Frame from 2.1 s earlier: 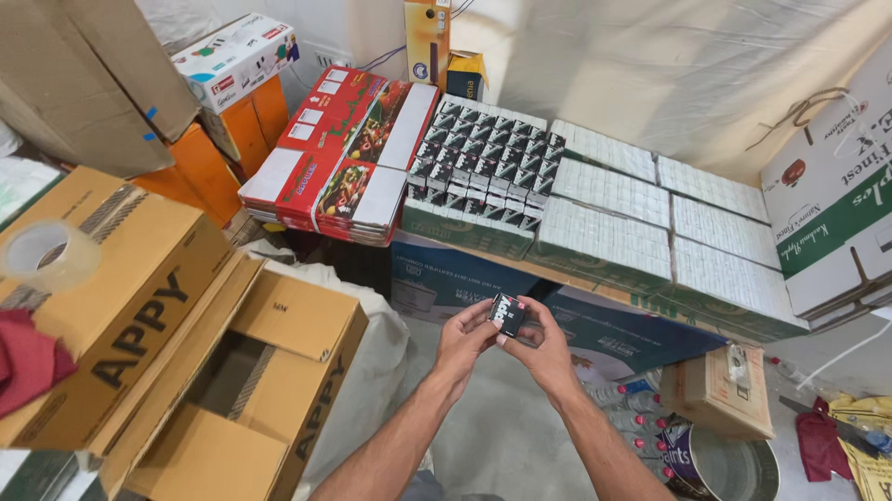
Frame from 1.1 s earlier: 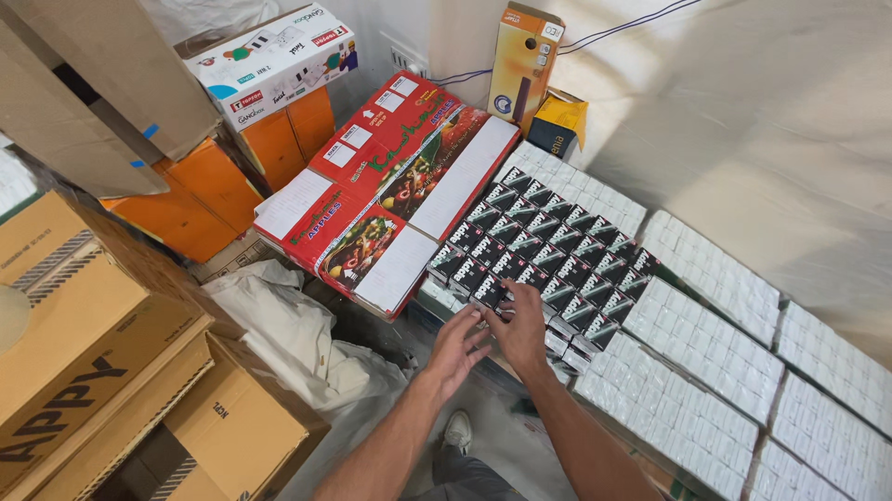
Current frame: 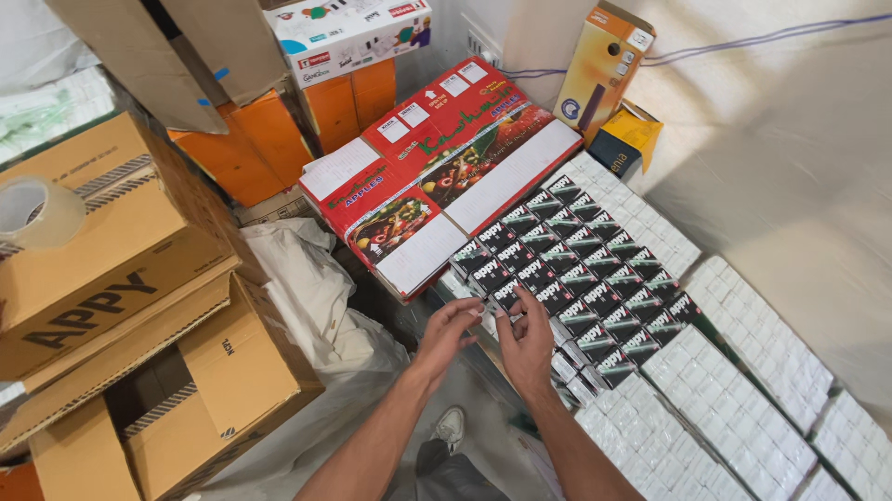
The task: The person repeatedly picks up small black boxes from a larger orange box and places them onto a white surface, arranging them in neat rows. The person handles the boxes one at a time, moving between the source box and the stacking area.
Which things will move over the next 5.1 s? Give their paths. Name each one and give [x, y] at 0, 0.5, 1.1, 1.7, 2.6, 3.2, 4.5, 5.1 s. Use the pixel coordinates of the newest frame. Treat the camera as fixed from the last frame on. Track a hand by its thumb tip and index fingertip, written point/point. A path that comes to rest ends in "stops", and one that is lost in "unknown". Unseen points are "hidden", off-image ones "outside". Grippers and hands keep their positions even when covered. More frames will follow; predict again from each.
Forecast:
left hand: [475, 310]/[480, 298] [377, 342]/[364, 297] outside outside outside outside outside outside
right hand: [505, 314]/[516, 289] [405, 339]/[413, 295] outside outside outside outside outside outside

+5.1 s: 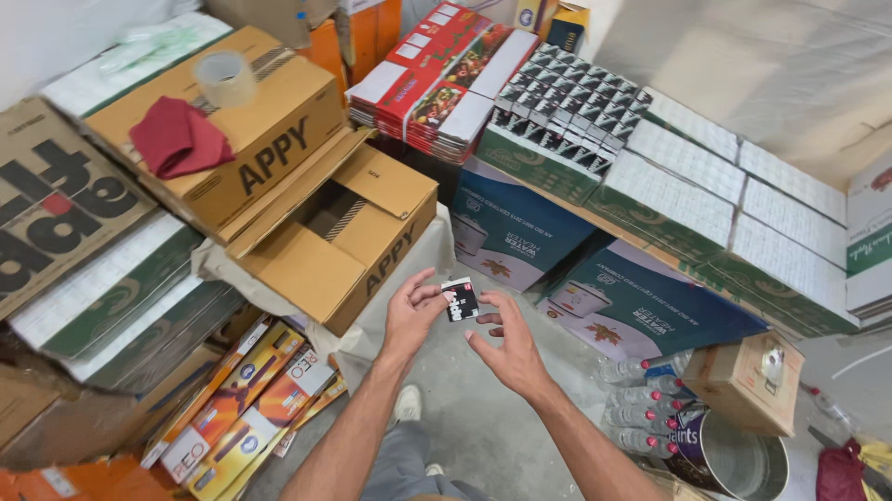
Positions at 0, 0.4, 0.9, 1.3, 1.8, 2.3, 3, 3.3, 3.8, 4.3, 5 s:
small black Appy drink carton: [460, 299] [528, 242] [557, 162] [563, 134] [560, 116] stops
left hand: [451, 298]/[433, 268] [524, 231]/[534, 237] [564, 167]/[559, 174] [557, 135]/[552, 145] [558, 119]/[549, 127] [564, 116]/[550, 123] [509, 106]/[498, 101] [426, 178]/[408, 165] [229, 448]/[197, 444] outside outside
right hand: [468, 336]/[478, 299] [527, 252]/[540, 217] [553, 168]/[567, 143] [561, 141]/[568, 120] [561, 118]/[570, 104] [563, 121]/[569, 103] [548, 92]/[538, 83] [458, 154]/[445, 145] [277, 318]/[255, 310] outside outside

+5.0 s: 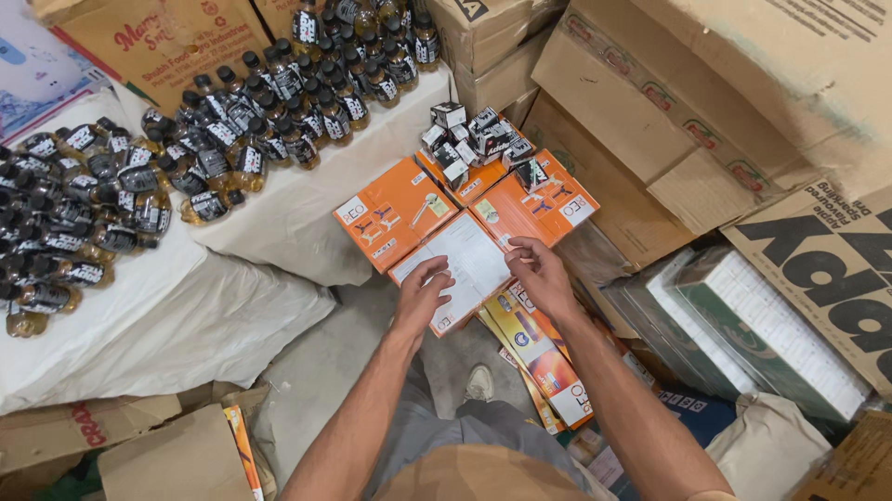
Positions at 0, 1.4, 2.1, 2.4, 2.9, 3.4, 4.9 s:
small black Appy drink carton: hidden [476, 178] outside outside outside outside outside
left hand: [447, 275]/[445, 257] [466, 169]/[473, 161] outside outside outside outside outside
right hand: [509, 260]/[510, 242] [485, 177]/[507, 192] outside outside outside outside outside

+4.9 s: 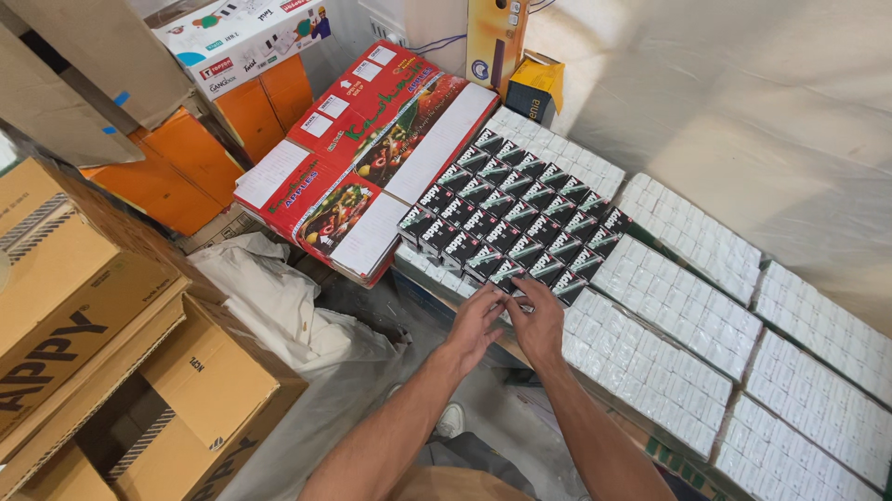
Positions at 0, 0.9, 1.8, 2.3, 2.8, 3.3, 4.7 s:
left hand: [504, 292]/[491, 283] [431, 290]/[426, 254] outside outside outside outside outside
right hand: [508, 298]/[513, 280] [489, 281]/[493, 259] outside outside outside outside outside

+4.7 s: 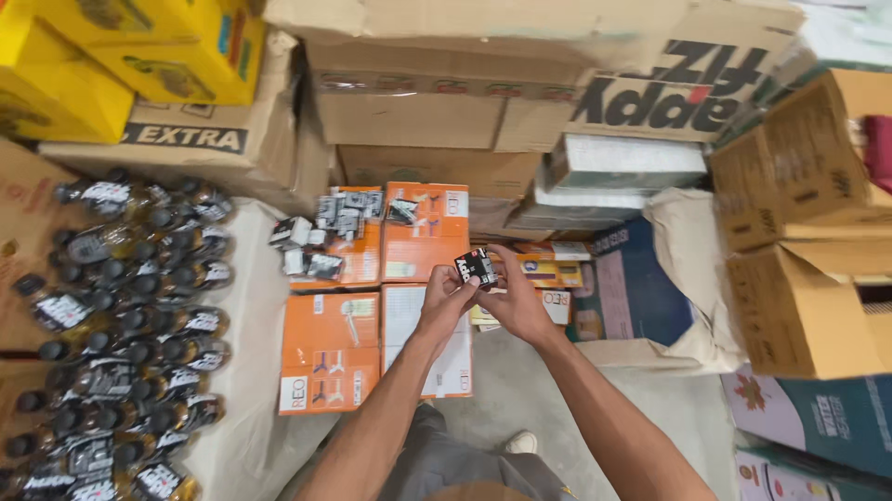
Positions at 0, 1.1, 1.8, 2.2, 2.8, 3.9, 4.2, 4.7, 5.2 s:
small black Appy drink carton: [475, 267] outside outside outside outside outside outside hidden hidden
left hand: [476, 275]/[461, 275] outside outside outside outside outside outside [878, 456]/[868, 408] outside/[633, 474]
right hand: [475, 293]/[490, 246] outside outside outside outside outside outside outside [695, 408]/[685, 387]

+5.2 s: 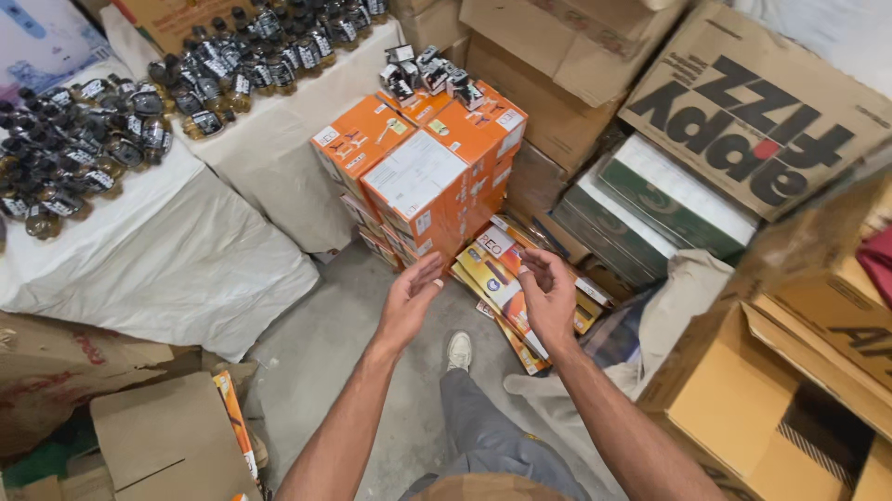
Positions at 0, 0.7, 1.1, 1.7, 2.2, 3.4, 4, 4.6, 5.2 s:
small black Appy drink carton: hidden hidden [426, 46] [433, 55] [456, 126] outside outside outside outside
left hand: [440, 288]/[438, 252] [412, 143]/[409, 127] [411, 92]/[412, 90] [422, 67]/[424, 84] [457, 147]/[458, 146] outside outside outside outside
right hand: [522, 271]/[527, 250] [454, 130]/[459, 113] [437, 77]/[450, 74] [435, 70]/[443, 67] [443, 128]/[458, 118] outside outside outside outside

